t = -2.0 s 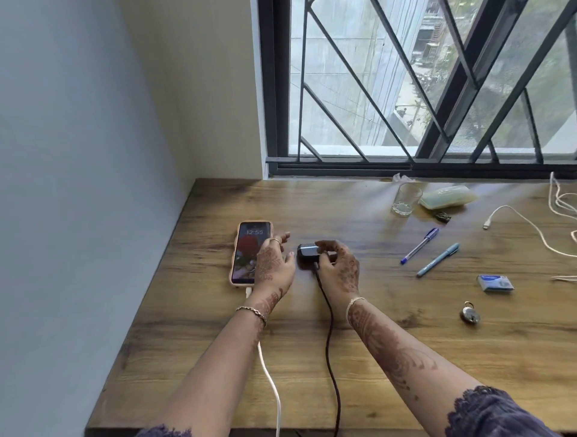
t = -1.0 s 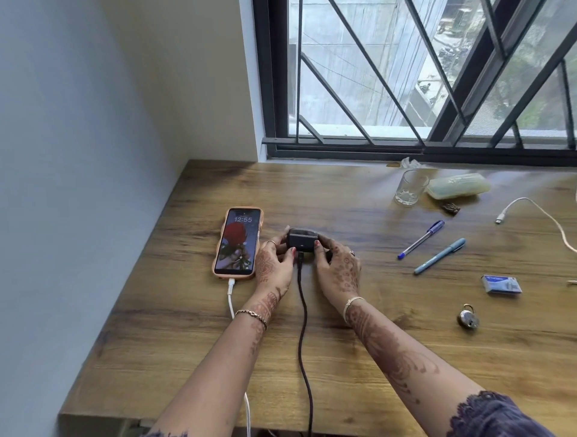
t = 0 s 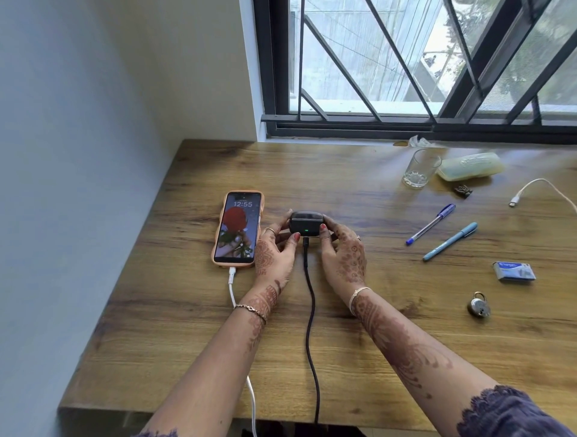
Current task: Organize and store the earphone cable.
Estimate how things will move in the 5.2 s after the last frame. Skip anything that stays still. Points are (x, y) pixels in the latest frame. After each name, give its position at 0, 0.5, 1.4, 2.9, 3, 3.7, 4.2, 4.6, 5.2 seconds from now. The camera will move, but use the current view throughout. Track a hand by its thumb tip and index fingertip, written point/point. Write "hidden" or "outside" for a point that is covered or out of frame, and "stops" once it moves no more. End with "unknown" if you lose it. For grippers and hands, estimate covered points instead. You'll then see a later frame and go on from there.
left hand: (297, 237)/(291, 213) (297, 236)/(291, 213) (295, 234)/(288, 213) (293, 236)/(285, 215) (294, 237)/(283, 214) (391, 268)/(390, 243) outside outside outside
right hand: (324, 226)/(322, 214) (325, 225)/(323, 215) (320, 227)/(320, 221) (321, 231)/(324, 223) (322, 234)/(327, 224) (439, 278)/(429, 265) outside outside outside

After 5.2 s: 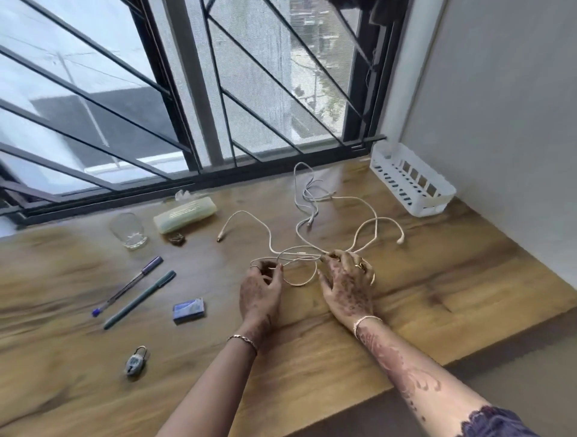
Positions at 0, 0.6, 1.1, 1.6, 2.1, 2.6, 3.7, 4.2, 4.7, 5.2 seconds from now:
white charging cable: (301, 257) (297, 258) (308, 257) (295, 280) (299, 255) (315, 307) (327, 254) (292, 225) (297, 254) (312, 221)
left hand: (280, 264)/(276, 266) (261, 268)/(263, 271) (251, 263)/(256, 265) (275, 233)/(280, 240) (289, 215)/(296, 229) (284, 205)/(295, 204) (286, 220)/(300, 240) (247, 203)/(258, 206) (281, 208)/(291, 208) (300, 223)/(320, 251)
right hand: (320, 274)/(322, 260) (336, 253)/(335, 250) (354, 244)/(352, 237) (290, 233)/(282, 227) (294, 211)/(300, 213) (289, 253)/(280, 251) (295, 226)/(305, 232) (308, 261)/(310, 260) (316, 277)/(322, 271) (307, 185)/(328, 214)

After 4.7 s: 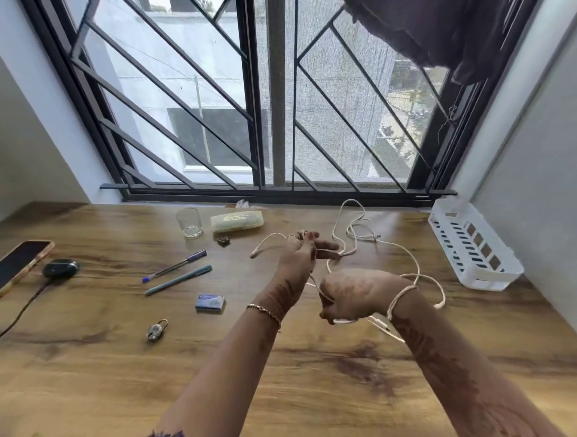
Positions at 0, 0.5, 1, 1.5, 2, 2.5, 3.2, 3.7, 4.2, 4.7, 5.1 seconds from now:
white charging cable: (316, 284) (337, 256) (312, 248) (317, 257) (326, 243) (308, 249) (313, 252) (291, 250) (317, 271) (311, 272) (308, 273)
left hand: (311, 236)/(320, 239) (323, 254)/(335, 287) (295, 231)/(315, 235) (314, 236)/(323, 240) (318, 228)/(338, 248) (296, 221)/(318, 223) (299, 232)/(321, 254) (278, 231)/(302, 235) (314, 248)/(329, 280) (305, 249)/(312, 272) (296, 253)/(307, 266)
right hand: (322, 310)/(332, 307) (337, 221)/(351, 253) (317, 264)/(331, 279) (315, 265)/(318, 271) (325, 232)/(335, 246) (318, 275)/(314, 287) (325, 242)/(330, 256) (310, 287)/(304, 291) (315, 258)/(322, 259) (325, 252)/(324, 257) (313, 276)/(314, 262)

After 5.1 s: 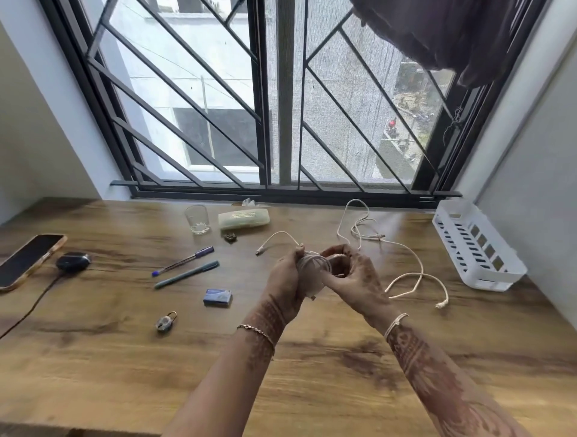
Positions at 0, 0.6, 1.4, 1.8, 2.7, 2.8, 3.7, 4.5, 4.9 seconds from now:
white charging cable: (315, 268) (318, 270) (322, 268) (320, 278) (313, 270) (312, 270) (324, 272) (425, 257) (462, 237)
left hand: (303, 249)/(314, 262) (312, 246)/(312, 255) (317, 244)/(322, 259) (319, 253)/(327, 270) (311, 250)/(310, 257) (311, 250)/(309, 256) (329, 259)/(330, 256) (410, 240)/(406, 252) (445, 219)/(437, 234)
right hand: (320, 272)/(321, 258) (318, 262)/(319, 259) (328, 254)/(329, 251) (340, 248)/(341, 245) (323, 265)/(316, 268) (319, 264)/(314, 268) (327, 285)/(333, 265) (418, 242)/(412, 245) (449, 222)/(443, 226)

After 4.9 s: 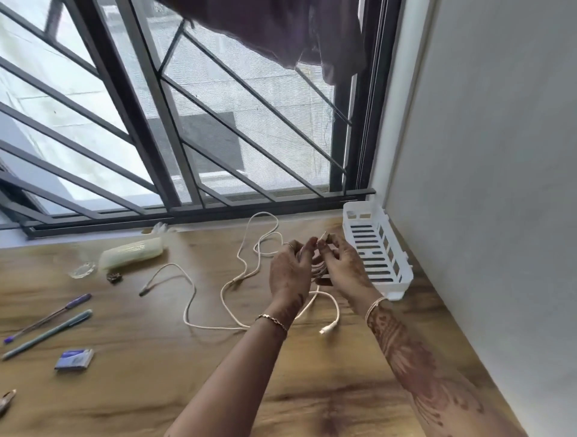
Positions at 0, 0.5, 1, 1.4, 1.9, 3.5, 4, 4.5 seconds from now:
white charging cable: (318, 260) (364, 219) (362, 226) (352, 234) (350, 231) (344, 216) stops
white cable with gray plug: (203, 327) (203, 327) (203, 327) (203, 327) (203, 327) (203, 327) (195, 314) (188, 302)
left hand: (314, 236)/(311, 253) (346, 219)/(345, 225) (361, 255)/(339, 238) (355, 257)/(338, 238) (354, 260)/(338, 244) (246, 300)/(249, 293) (165, 320)/(171, 312) (149, 314)/(151, 298)
right hand: (319, 239)/(317, 242) (368, 203)/(367, 204) (360, 213)/(365, 212) (349, 220)/(353, 218) (343, 218)/(355, 213) (256, 281)/(252, 280) unknown

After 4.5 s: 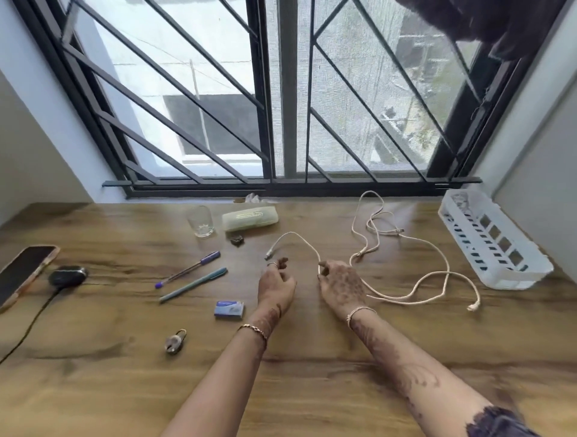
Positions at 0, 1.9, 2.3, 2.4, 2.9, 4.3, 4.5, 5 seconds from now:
white cable with gray plug: (319, 268) (366, 214) (351, 188) (348, 183) (339, 203) (378, 194) (380, 186) (375, 195)
left hand: (290, 275)/(285, 261) (362, 206)/(379, 225) (341, 184)/(356, 195) (338, 176)/(352, 186) (313, 178)/(336, 171) (343, 206)/(339, 228) (345, 207)/(341, 228) (335, 207)/(334, 228)
right hand: (322, 271)/(321, 263) (368, 199)/(368, 196) (367, 187)/(364, 186) (372, 194)/(361, 184) (349, 221)/(360, 218) (394, 181)/(389, 194) (395, 167)/(387, 180) (398, 185)/(415, 211)

